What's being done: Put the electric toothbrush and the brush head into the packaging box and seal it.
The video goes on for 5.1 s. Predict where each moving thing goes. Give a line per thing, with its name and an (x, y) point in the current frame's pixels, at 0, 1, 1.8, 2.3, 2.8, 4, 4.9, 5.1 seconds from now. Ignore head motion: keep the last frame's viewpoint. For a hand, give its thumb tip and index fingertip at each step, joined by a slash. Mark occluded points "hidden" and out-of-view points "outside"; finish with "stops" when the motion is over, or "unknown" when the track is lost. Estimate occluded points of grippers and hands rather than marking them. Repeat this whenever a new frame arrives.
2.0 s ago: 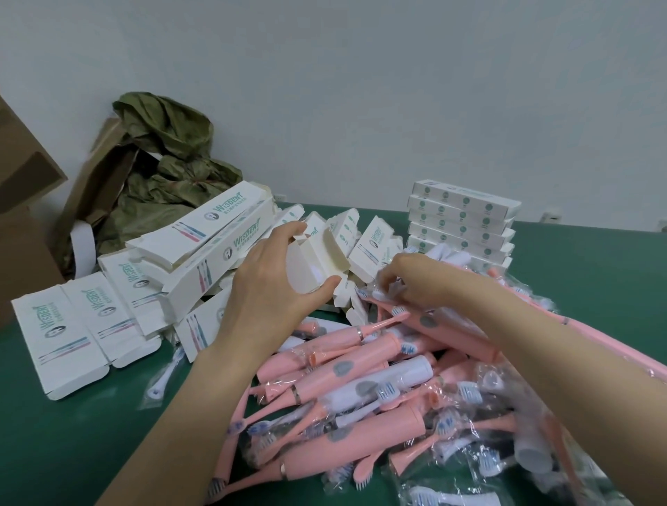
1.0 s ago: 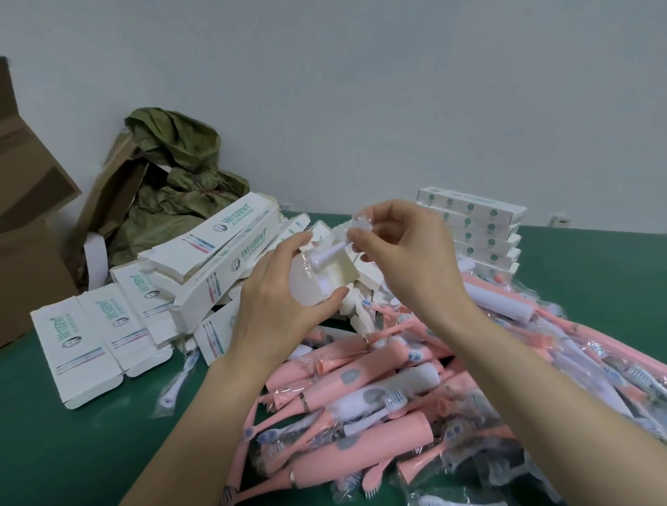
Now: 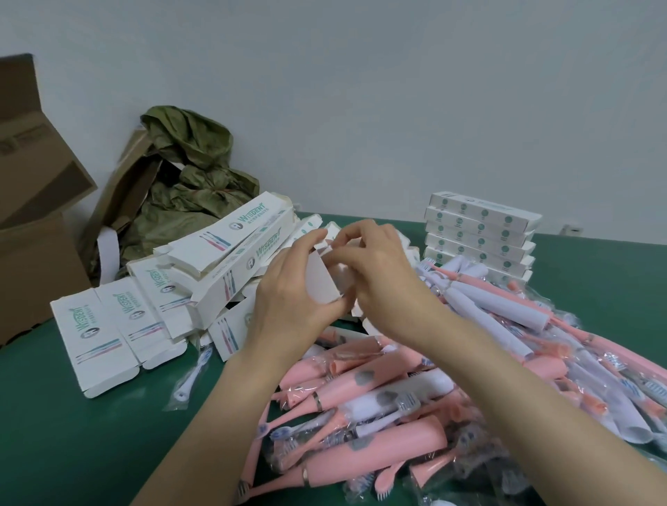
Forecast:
white Wisdent toothbrush box: (276, 303) (278, 303) (292, 300) (292, 300) (298, 291) (492, 194) (500, 193) (500, 193)
white Wisdent toothbrush box: (361, 238) (361, 238) (361, 238) (361, 238) (361, 238) (361, 238) (368, 243) (341, 240)
left hand: (348, 289)/(322, 232) (342, 274)/(332, 250) (342, 304)/(328, 257) (344, 299)/(330, 260) (342, 298)/(333, 250) (366, 295)/(376, 285) (310, 281)/(339, 252) (306, 281)/(294, 213)
right hand: (347, 274)/(318, 265) (339, 260)/(314, 249) (361, 256)/(342, 257) (357, 263)/(347, 249) (355, 298)/(340, 229) (506, 211)/(533, 203) (372, 242)/(369, 265) (349, 247)/(344, 252)

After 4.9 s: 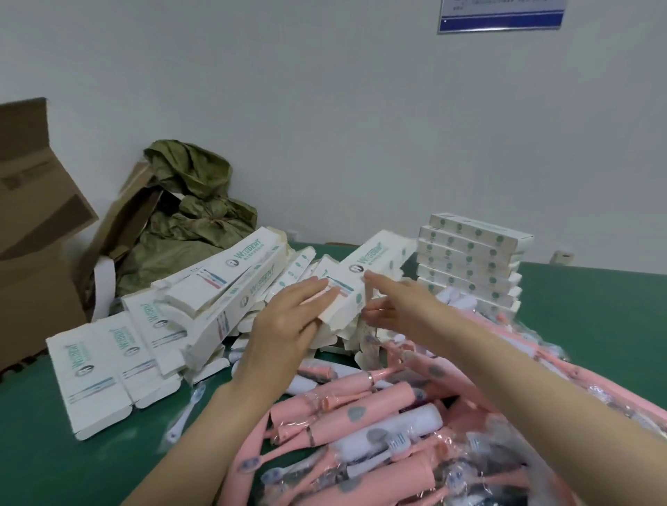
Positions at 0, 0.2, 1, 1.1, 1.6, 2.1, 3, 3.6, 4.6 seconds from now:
white Wisdent toothbrush box: (356, 280) (331, 278) (354, 256) (357, 256) (355, 258) (340, 264) (289, 301) (293, 322) (306, 324)
left hand: (301, 317)/(328, 289) (297, 318)/(285, 254) (377, 267)/(366, 231) (387, 268)/(378, 224) (379, 270)/(357, 224) (351, 253)/(345, 218) (339, 325)/(282, 245) (338, 338)/(345, 295) (367, 326)/(355, 273)
right hand: (361, 278)/(359, 299) (339, 283)/(334, 288) (382, 214)/(353, 192) (368, 228)/(355, 192) (386, 239)/(375, 194) (348, 248)/(351, 199) (352, 264)/(353, 260) (372, 275)/(355, 283) (373, 276)/(362, 280)

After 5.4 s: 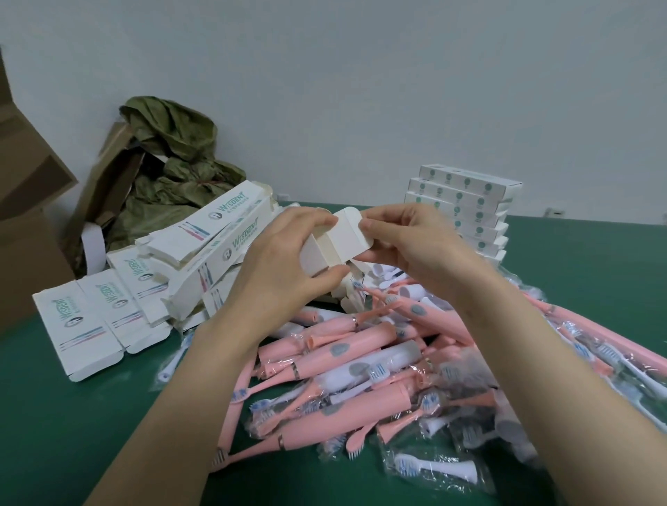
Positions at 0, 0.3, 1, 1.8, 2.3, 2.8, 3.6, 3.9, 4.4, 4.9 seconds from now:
white Wisdent toothbrush box: (276, 273) (240, 299) (222, 301) (246, 288) (249, 299) (248, 299) (243, 305) (233, 304) (221, 309) (205, 305)
pink electric toothbrush: (329, 357) (327, 359) (396, 222) hidden hidden hidden hidden hidden hidden hidden
wrapped pink brush head: (336, 338) (336, 338) (336, 338) (336, 338) (333, 339) (349, 287) (321, 243) (301, 256) hidden hidden
left hand: (347, 266)/(335, 222) (315, 265)/(303, 228) (296, 271)/(280, 232) (313, 249)/(291, 212) (324, 260)/(304, 221) (322, 265)/(302, 224) (330, 277)/(309, 230) (314, 273)/(294, 222) (300, 274)/(281, 222) (287, 270)/(264, 223)
right hand: (359, 223)/(346, 227) (376, 350)/(364, 337) (442, 190)/(442, 170) (335, 221)/(323, 236) (355, 343)/(358, 331) (368, 278)/(376, 276) (343, 218)/(331, 226) (314, 228)/(309, 208) (273, 254)/(281, 253) (303, 362)/(302, 357)

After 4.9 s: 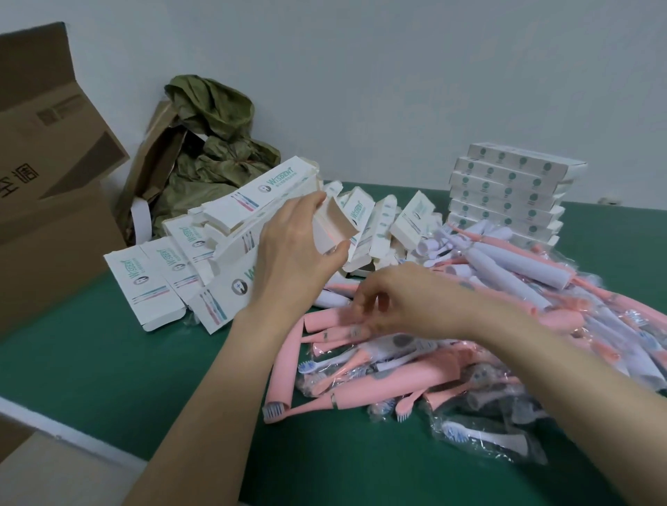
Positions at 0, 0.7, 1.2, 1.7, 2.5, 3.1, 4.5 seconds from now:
white Wisdent toothbrush box: (265, 268) (287, 257) (298, 258) (302, 256) (297, 255) (332, 230) (365, 197)
wrapped pink brush head: (342, 340) (373, 193) (382, 224) hidden hidden hidden hidden
left hand: (341, 239)/(321, 192) (361, 235)/(342, 190) (370, 246)/(354, 198) (375, 254)/(363, 200) (380, 246)/(356, 193) (399, 211)/(385, 202) (365, 237)/(361, 173)
right hand: (355, 327)/(354, 323) (389, 216)/(395, 215) (408, 215)/(398, 225) (373, 216)/(351, 218) (377, 222)/(382, 202) (397, 196)/(373, 200) (404, 228)/(402, 175)

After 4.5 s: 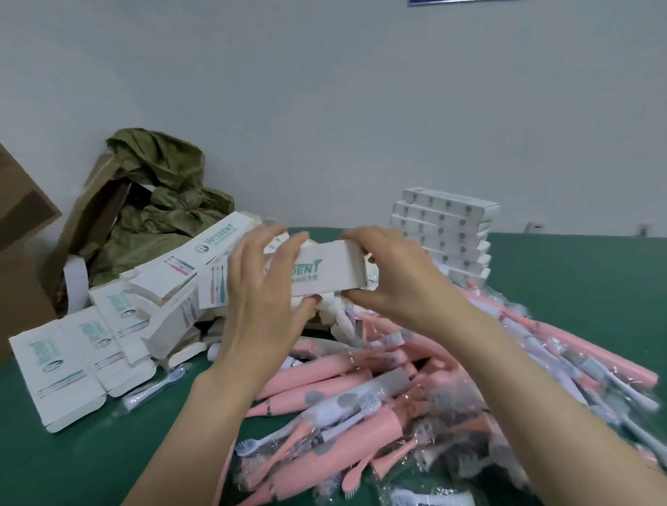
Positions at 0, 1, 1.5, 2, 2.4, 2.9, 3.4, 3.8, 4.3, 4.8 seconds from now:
white Wisdent toothbrush box: (283, 273) (540, 290) stops
white Wisdent toothbrush box: hidden (336, 274) (336, 274) (336, 274) (340, 268) (353, 209) (363, 220) (354, 226) (333, 213) (322, 261)
left hand: (309, 294)/(296, 234) (319, 337)/(331, 332) (326, 337)/(338, 334) (325, 286)/(306, 272) (366, 274)/(349, 251) (401, 233)/(375, 177) (379, 251)/(366, 203) (393, 232)/(356, 197) (374, 236)/(312, 171) (289, 307)/(256, 251)
right hand: (344, 284)/(337, 232) (534, 311)/(571, 319) (543, 296)/(574, 281) (419, 290)/(420, 287) (403, 298)/(400, 294) (344, 251)/(348, 210) (401, 177)/(370, 153) (371, 212)/(361, 176) (403, 187)/(390, 190) (386, 235)/(384, 243)

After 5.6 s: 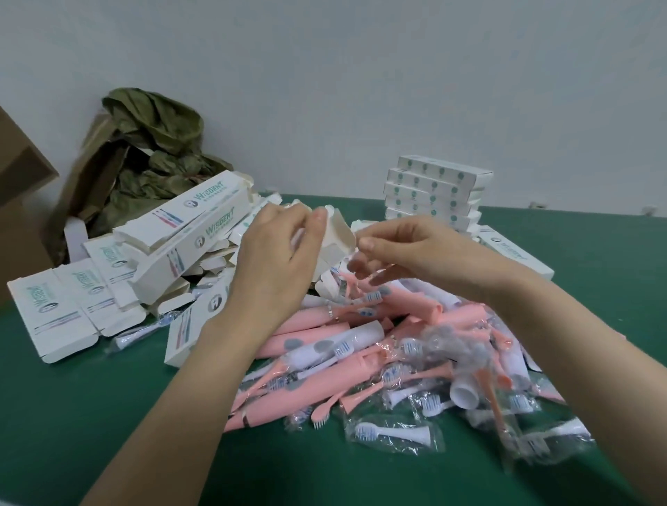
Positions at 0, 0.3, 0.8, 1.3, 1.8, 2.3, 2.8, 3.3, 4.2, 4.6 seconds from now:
white Wisdent toothbrush box: (250, 292) (235, 305) (225, 299) (244, 269) (241, 279) (232, 286) (232, 290) (235, 288) (227, 289) (229, 283)
pink electric toothbrush: (391, 295) (390, 294) (407, 173) (333, 219) hidden hidden hidden hidden hidden hidden
left hand: (322, 209)/(319, 238) (347, 270)/(322, 247) (312, 271)/(303, 227) (326, 249)/(312, 201) (312, 256)/(292, 210) (299, 269)/(284, 219) (301, 268)/(282, 215) (304, 271)/(292, 217) (300, 262)/(281, 215) (300, 264)/(276, 211)
right hand: (353, 244)/(342, 255) (401, 315)/(423, 309) (447, 141)/(438, 152) (358, 201)/(379, 182) (372, 220)/(360, 220) (359, 283)/(349, 293) (309, 231)/(304, 225) (303, 245)/(306, 243) (313, 251)/(273, 234) (371, 257)/(355, 262)

